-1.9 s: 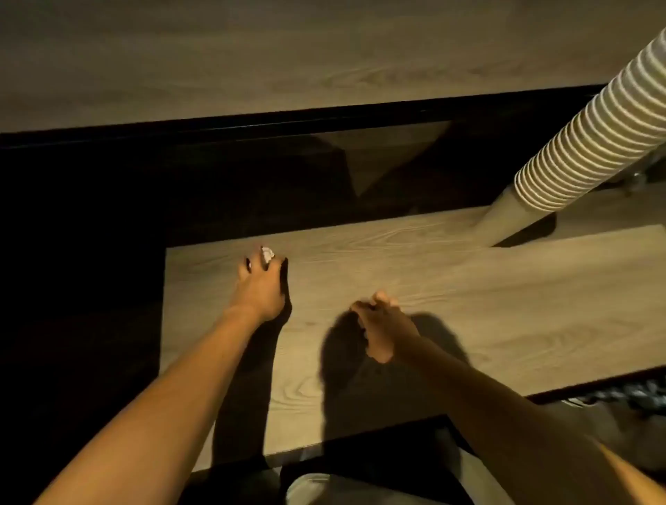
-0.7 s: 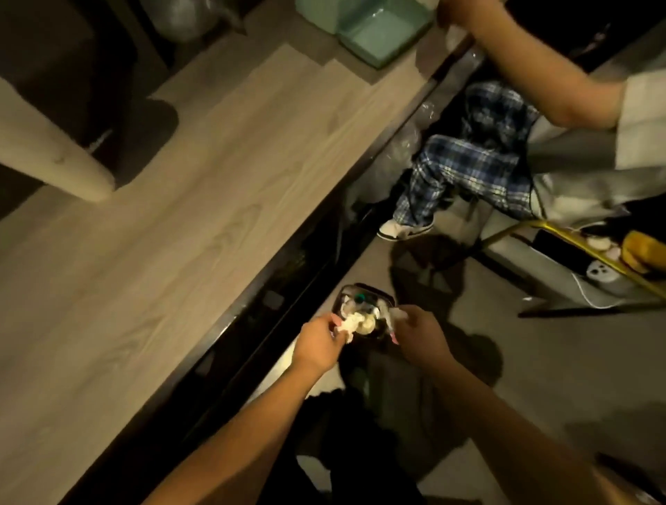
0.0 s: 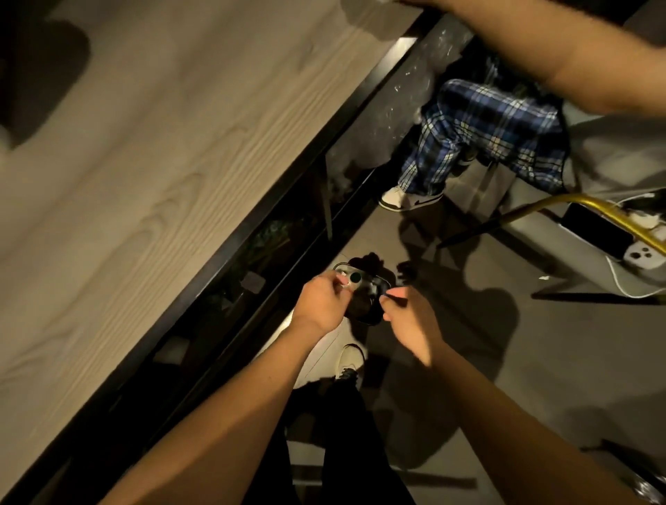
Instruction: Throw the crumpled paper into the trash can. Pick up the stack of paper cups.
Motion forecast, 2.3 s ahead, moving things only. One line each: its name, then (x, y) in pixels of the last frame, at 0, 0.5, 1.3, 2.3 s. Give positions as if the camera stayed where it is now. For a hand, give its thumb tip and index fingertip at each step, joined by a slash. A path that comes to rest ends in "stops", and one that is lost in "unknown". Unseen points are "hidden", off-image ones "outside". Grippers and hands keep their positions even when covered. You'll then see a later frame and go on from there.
left hand: (349, 286)/(347, 285) (106, 315)/(97, 307) unknown
right hand: (381, 298)/(383, 298) (70, 346)/(93, 338) unknown

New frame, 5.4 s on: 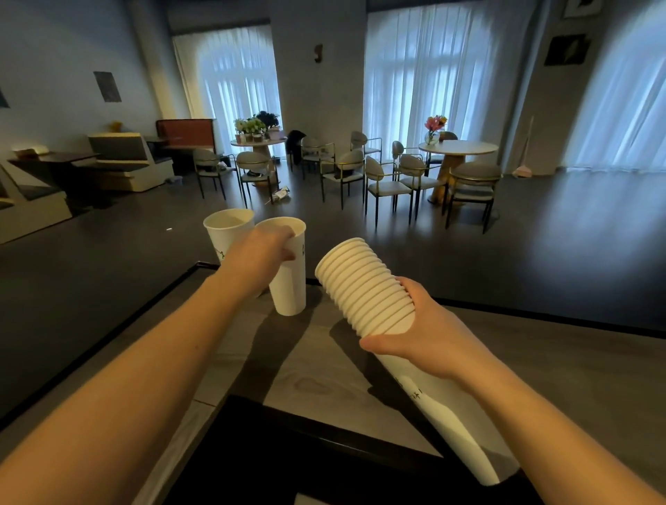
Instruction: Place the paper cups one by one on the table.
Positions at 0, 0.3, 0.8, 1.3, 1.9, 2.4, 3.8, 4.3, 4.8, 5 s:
stack of white paper cups: (406, 354) (400, 346) (422, 349) (466, 363) (452, 356) (520, 377) (600, 400) (663, 414) (647, 401) outside
white paper cup: hidden hidden (343, 245) (339, 275) (333, 262) stops
white paper cup: hidden hidden hidden hidden hidden (415, 236) (392, 266) stops
white paper cup: hidden hidden hidden hidden hidden hidden (501, 263) (468, 283) (459, 277) (487, 284)
left hand: (291, 252)/(290, 239) (287, 245)/(287, 226) (356, 245)/(358, 250) (350, 263)/(344, 255) (374, 212)/(377, 219) (419, 219)/(417, 211) (502, 254)/(499, 248) (474, 258)/(469, 251) (458, 257)/(460, 247) (526, 244)/(514, 215)
right hand: (361, 345)/(389, 275) (357, 338)/(385, 269) (377, 351)/(405, 265) (414, 356)/(443, 273) (402, 347)/(433, 268) (459, 372)/(486, 270) (538, 393)/(552, 285) (600, 391)/(599, 293) (590, 381)/(592, 285) (607, 380)/(612, 281)

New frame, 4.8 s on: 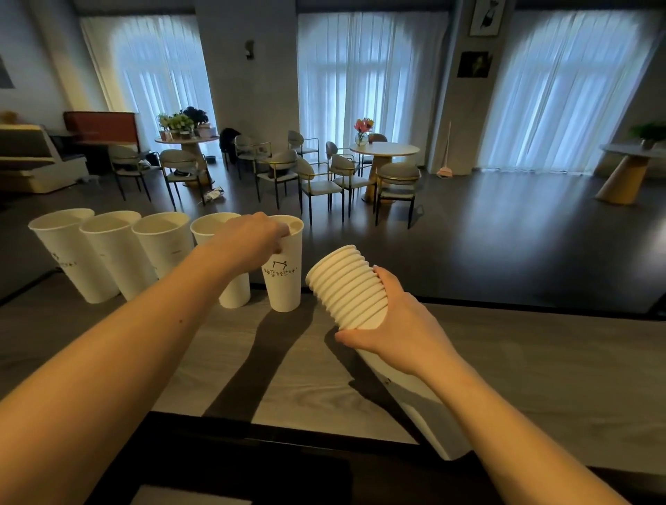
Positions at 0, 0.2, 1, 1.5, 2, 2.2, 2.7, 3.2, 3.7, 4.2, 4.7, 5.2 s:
stack of white paper cups: (383, 350) (392, 350) (476, 387) (471, 370) (487, 362) (507, 369) (540, 371) (543, 370) (574, 378) (589, 384) (611, 392) (661, 403)
white paper cup: hidden hidden (372, 255) (346, 268) (335, 262) stops
white paper cup: hidden hidden hidden hidden (427, 268) (438, 257) (402, 281) (396, 263) stops
white paper cup: hidden hidden hidden hidden hidden hidden hidden hidden (492, 264) (456, 281) (450, 269) (450, 269)
white paper cup: hidden hidden hidden hidden hidden hidden hidden hidden hidden hidden (596, 310) (647, 284)
left hand: (277, 246)/(282, 238) (309, 232)/(308, 208) (357, 217)/(344, 224) (350, 249)/(344, 247) (443, 267)/(451, 274) (451, 265)/(452, 260) (416, 263)/(414, 254) (473, 233)/(465, 225) (515, 261)/(506, 249) (480, 262)/(480, 250) (591, 271)/(569, 289) (612, 256)/(595, 244)
right hand: (334, 338)/(368, 264) (339, 336)/(375, 259) (419, 370)/(445, 291) (415, 350)/(446, 277) (429, 346)/(468, 262) (447, 349)/(485, 259) (482, 346)/(521, 267) (482, 345)/(523, 263) (511, 360)/(544, 271) (525, 355)/(565, 278) (528, 355)/(564, 275) (581, 368)/(627, 281)

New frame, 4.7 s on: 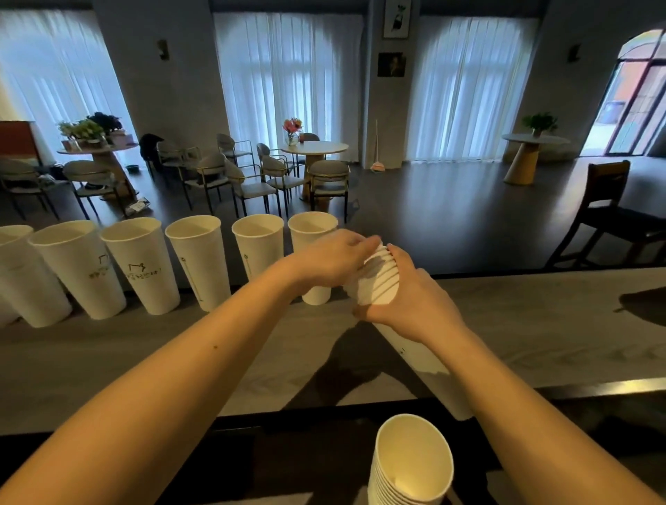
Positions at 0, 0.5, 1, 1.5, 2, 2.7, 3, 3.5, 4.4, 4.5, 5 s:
stack of white paper cups: (411, 333) (443, 335) (456, 339) (458, 332) (497, 349) (490, 338) (443, 335) (193, 377) outside outside outside
white paper cup: (364, 266) (383, 238) (374, 264) (364, 264) stops
white paper cup: hidden hidden hidden hidden (434, 233) (417, 260) (420, 255) stops
white paper cup: hidden hidden hidden hidden hidden hidden hidden (139, 293) outside outside outside
left hand: (378, 236)/(377, 254) (391, 222)/(383, 214) (389, 243)/(385, 230) (436, 220)/(432, 238) (435, 200)/(429, 198) (435, 230)/(434, 224) (406, 201)/(409, 222) (117, 286)/(112, 322) outside outside outside
right hand: (347, 314)/(383, 243) (387, 318)/(422, 242) (406, 318)/(440, 256) (404, 304)/(446, 245) (440, 317)/(485, 256) (434, 303)/(476, 249) (378, 302)/(417, 238) (87, 360)/(174, 278) outside outside outside

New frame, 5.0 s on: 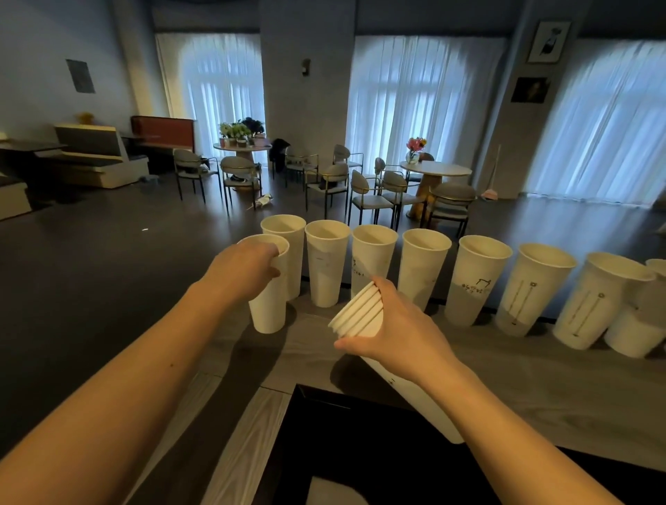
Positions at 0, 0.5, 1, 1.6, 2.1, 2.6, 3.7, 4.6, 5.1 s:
stack of white paper cups: (395, 362) (415, 373) (468, 384) (463, 383) (491, 394) (525, 401) (598, 385) hidden hidden
white paper cup: hidden (368, 305) (330, 293) (315, 283) stops
white paper cup: hidden hidden hidden hidden (428, 305) (374, 302) (365, 298) stops
white paper cup: hidden hidden hidden hidden hidden hidden (463, 293) (428, 308) (421, 300)
left hand: (279, 270)/(276, 262) (377, 303)/(381, 326) (336, 275)/(338, 270) (381, 258)/(371, 227) (450, 315)/(449, 312) (404, 291)/(400, 279) (489, 279)/(481, 263) (466, 296)/(457, 274) (595, 346)/(586, 307)
right hand: (334, 342)/(369, 273) (345, 352)/(374, 290) (405, 354)/(444, 296) (400, 351)/(449, 283) (428, 369)/(448, 313) (460, 370)/(490, 317) (527, 347)/(566, 297) (470, 296)/(522, 259) (576, 357)/(598, 310)

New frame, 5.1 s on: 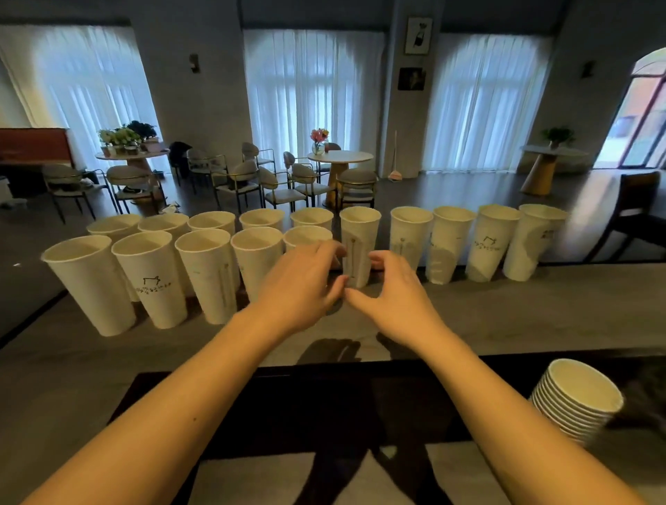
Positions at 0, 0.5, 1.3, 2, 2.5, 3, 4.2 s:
stack of white paper cups: (570, 406) (541, 425) (561, 395) (527, 382) (501, 346) (486, 335) (521, 339)
white paper cup: hidden hidden (558, 317) (480, 291) (375, 282) (371, 272) (363, 258)
left hand: (347, 273)/(344, 246) (570, 406)/(575, 351) (635, 357)/(629, 358) (518, 309)/(528, 304) (391, 264)/(393, 257) (390, 237)/(387, 219) (444, 256)/(439, 250)
right hand: (338, 285)/(364, 248) (556, 410)/(575, 341) (612, 422)/(609, 335) (543, 381)/(527, 297) (504, 325)/(498, 263) (480, 308)/(488, 249) (522, 312)/(522, 257)

